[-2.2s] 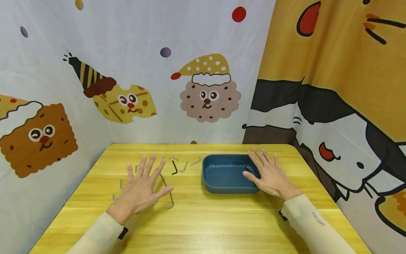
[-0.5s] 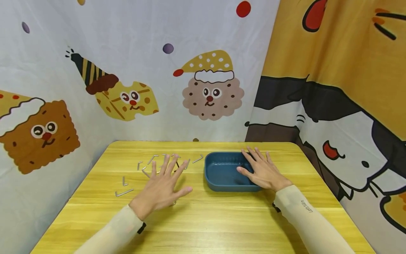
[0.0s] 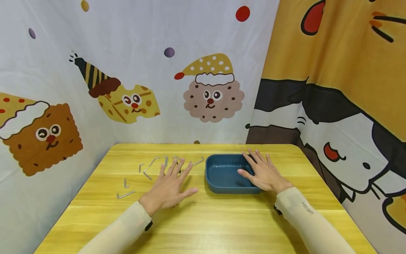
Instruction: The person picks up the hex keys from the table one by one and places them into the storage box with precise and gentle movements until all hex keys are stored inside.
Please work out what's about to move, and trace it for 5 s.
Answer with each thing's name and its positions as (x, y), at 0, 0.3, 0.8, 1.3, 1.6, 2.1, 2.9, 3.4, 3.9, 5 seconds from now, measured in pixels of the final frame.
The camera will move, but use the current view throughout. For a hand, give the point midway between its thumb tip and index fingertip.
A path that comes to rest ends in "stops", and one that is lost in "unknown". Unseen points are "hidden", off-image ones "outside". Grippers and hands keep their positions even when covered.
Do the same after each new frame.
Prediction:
small silver hex key: (189, 167) (189, 167) (189, 167) (189, 167) (189, 167) hidden hidden (190, 163) (194, 160) (222, 156)
left hand: (195, 177) (196, 175) (193, 172) (189, 169) (190, 168) (191, 168) (188, 172) (187, 172) (191, 166) (220, 159)

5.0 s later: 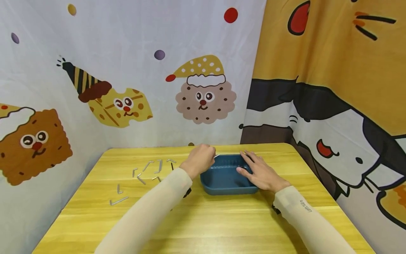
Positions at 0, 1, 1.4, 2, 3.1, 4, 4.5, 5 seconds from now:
small silver hex key: (216, 157) (233, 163) (232, 166) (231, 171) stops
left hand: (214, 160) (232, 163) (236, 166) (230, 166) (195, 163) (172, 189) (174, 192) (174, 192)

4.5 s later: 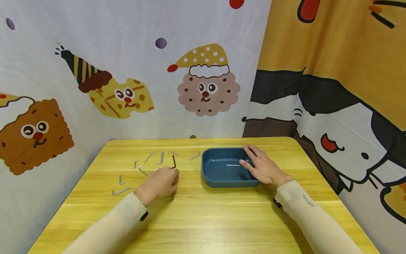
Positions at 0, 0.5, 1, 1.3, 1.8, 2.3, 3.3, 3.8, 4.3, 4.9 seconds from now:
long silver hex key: (172, 197) (173, 195) (175, 189) (176, 185) (177, 183) (179, 179) (188, 167) (204, 160) (217, 155) (229, 154)
left hand: (176, 185) (175, 186) (173, 188) (174, 188) (176, 186) (178, 182) (189, 168) (204, 162) (217, 157) (231, 155)

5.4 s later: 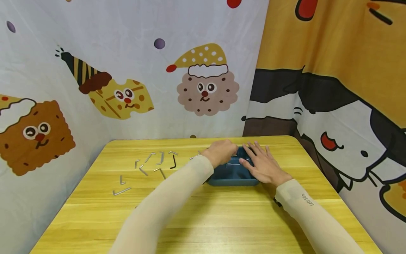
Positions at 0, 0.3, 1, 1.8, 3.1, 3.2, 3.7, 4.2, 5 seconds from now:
left hand: (235, 157) (237, 158) (237, 159) (213, 155) (171, 154) (168, 154) (163, 158) stops

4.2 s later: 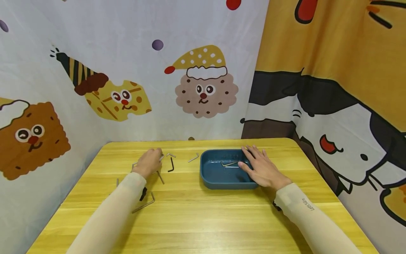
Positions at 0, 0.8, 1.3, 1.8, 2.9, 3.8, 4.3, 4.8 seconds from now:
short silver hex key: (162, 157) (163, 158) (163, 157) (166, 156) (188, 150) (210, 153) (218, 156) (227, 157)
left hand: (161, 159) (161, 160) (162, 159) (167, 155) (188, 152) (210, 155) (219, 156) (228, 156)

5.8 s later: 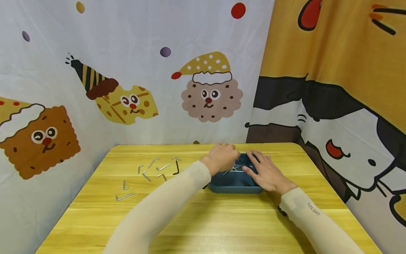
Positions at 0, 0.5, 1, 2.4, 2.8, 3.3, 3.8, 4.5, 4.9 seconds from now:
left hand: (238, 161) (222, 155) (202, 156) (181, 168) stops

